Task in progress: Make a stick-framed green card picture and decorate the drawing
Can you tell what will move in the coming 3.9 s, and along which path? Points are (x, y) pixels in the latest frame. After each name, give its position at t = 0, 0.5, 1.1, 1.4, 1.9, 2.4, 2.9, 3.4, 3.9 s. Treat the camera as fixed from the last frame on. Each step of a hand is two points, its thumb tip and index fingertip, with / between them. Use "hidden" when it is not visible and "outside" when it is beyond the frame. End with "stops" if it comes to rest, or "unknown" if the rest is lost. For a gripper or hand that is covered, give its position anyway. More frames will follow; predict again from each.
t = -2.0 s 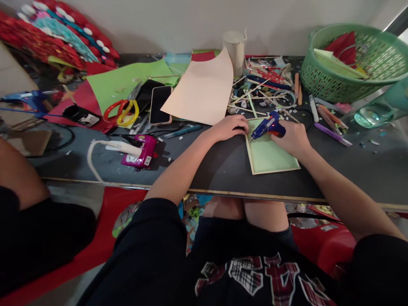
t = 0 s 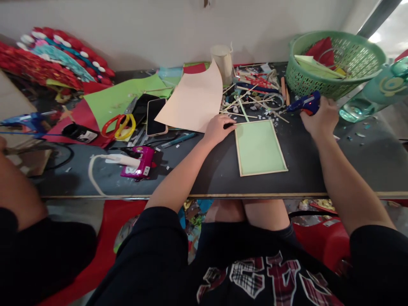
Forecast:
purple pen: (319, 130) (319, 130) (314, 129) (312, 128) (316, 142) (309, 137) (286, 113) (280, 118) (280, 112)
peach paper sheet: (194, 100) (194, 100) (190, 98) (184, 96) stops
left hand: (236, 126)/(237, 124) (235, 124)/(237, 124) (218, 113)/(227, 109) (204, 112)/(212, 104) (247, 140)/(250, 137) (248, 143)/(250, 143) (239, 117)/(248, 116) (246, 115)/(249, 118) (239, 92)/(240, 87)
right hand: (301, 113)/(312, 102) (298, 111)/(302, 97) (313, 114)/(307, 111) (324, 132)/(328, 124) (324, 140)/(324, 139) (307, 143)/(313, 140) (281, 97)/(283, 113) (284, 101)/(273, 118) (282, 101)/(273, 115)

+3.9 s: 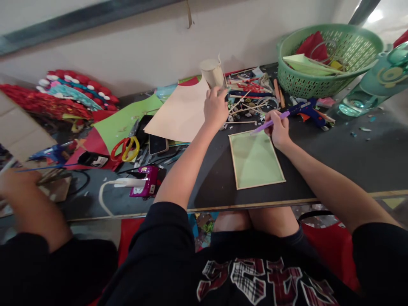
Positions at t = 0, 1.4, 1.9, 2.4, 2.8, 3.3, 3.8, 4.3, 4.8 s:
purple pen: (271, 122) (258, 123) (265, 127) (281, 111) (275, 112) (282, 112) (271, 116) (257, 122) (256, 123)
left hand: (232, 100)/(233, 95) (252, 128)/(253, 119) (256, 132)/(254, 131) (242, 125)/(237, 132) (275, 151)/(268, 145) (277, 145)/(275, 149) (216, 112)/(218, 114) (239, 134)/(237, 134) (233, 135)/(234, 137)
right hand: (274, 107)/(268, 120) (260, 116)/(258, 125) (253, 123)/(262, 130) (283, 97)/(286, 112) (284, 97)/(280, 117) (293, 94)/(285, 115) (273, 101)/(268, 116) (246, 127)/(254, 128) (247, 125)/(254, 129)

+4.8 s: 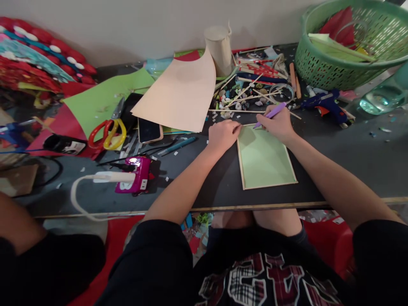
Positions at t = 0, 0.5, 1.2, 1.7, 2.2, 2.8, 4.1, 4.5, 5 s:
right hand: (256, 115)/(265, 121) (254, 117)/(263, 121) (256, 121)/(264, 123) (254, 122)/(265, 125) (257, 124)/(267, 124) (258, 124)/(268, 127) (263, 116)/(271, 122) (263, 120)/(271, 124) (259, 115)/(266, 122)

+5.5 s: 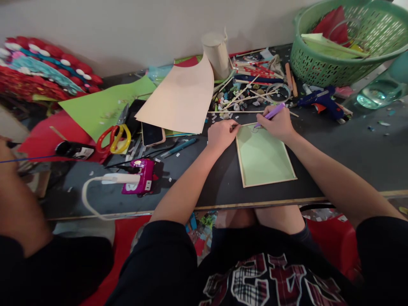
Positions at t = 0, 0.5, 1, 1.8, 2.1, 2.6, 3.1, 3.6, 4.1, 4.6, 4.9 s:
right hand: (255, 117)/(264, 123) (260, 119)/(269, 121) (255, 120)/(264, 124) (259, 119)/(267, 122) (257, 120)/(265, 124) (260, 119)/(267, 123) (254, 118)/(262, 124) (252, 118)/(260, 124) (250, 121)/(258, 126) (246, 120)/(256, 123) (252, 117)/(259, 122)

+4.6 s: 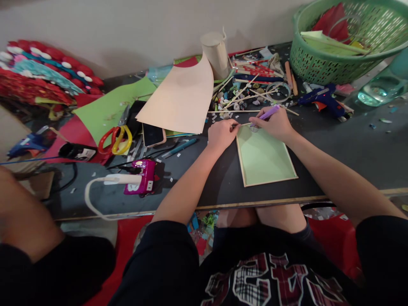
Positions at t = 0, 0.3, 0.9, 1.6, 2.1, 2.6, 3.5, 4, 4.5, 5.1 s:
purple pen: (266, 115) (268, 114) (273, 112) (275, 111) (273, 111) (276, 111) (267, 119) (268, 119) (270, 116) (277, 113)
right hand: (246, 120)/(256, 123) (252, 116)/(259, 121) (258, 116)/(265, 119) (261, 115)/(269, 119) (261, 114)/(267, 119) (262, 111)/(269, 118) (245, 121)/(259, 125) (250, 124)/(260, 127) (255, 119)/(264, 123) (261, 116)/(269, 120)

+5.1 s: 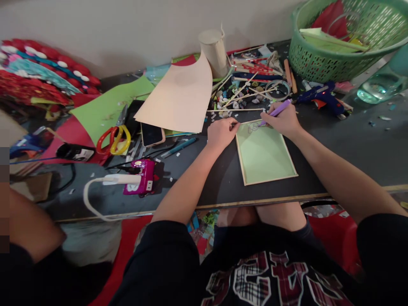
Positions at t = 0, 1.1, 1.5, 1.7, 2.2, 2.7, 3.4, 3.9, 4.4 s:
purple pen: (277, 111) (278, 109) (281, 109) (272, 116) (271, 116) (274, 114) (273, 115) (270, 118) (268, 119)
right hand: (261, 115)/(268, 118) (262, 113)/(271, 117) (262, 111)/(270, 116) (257, 118)/(266, 122) (257, 120)/(265, 124) (258, 119)/(268, 122) (258, 121)/(267, 123) (255, 122)/(265, 125) (250, 125)/(262, 127)

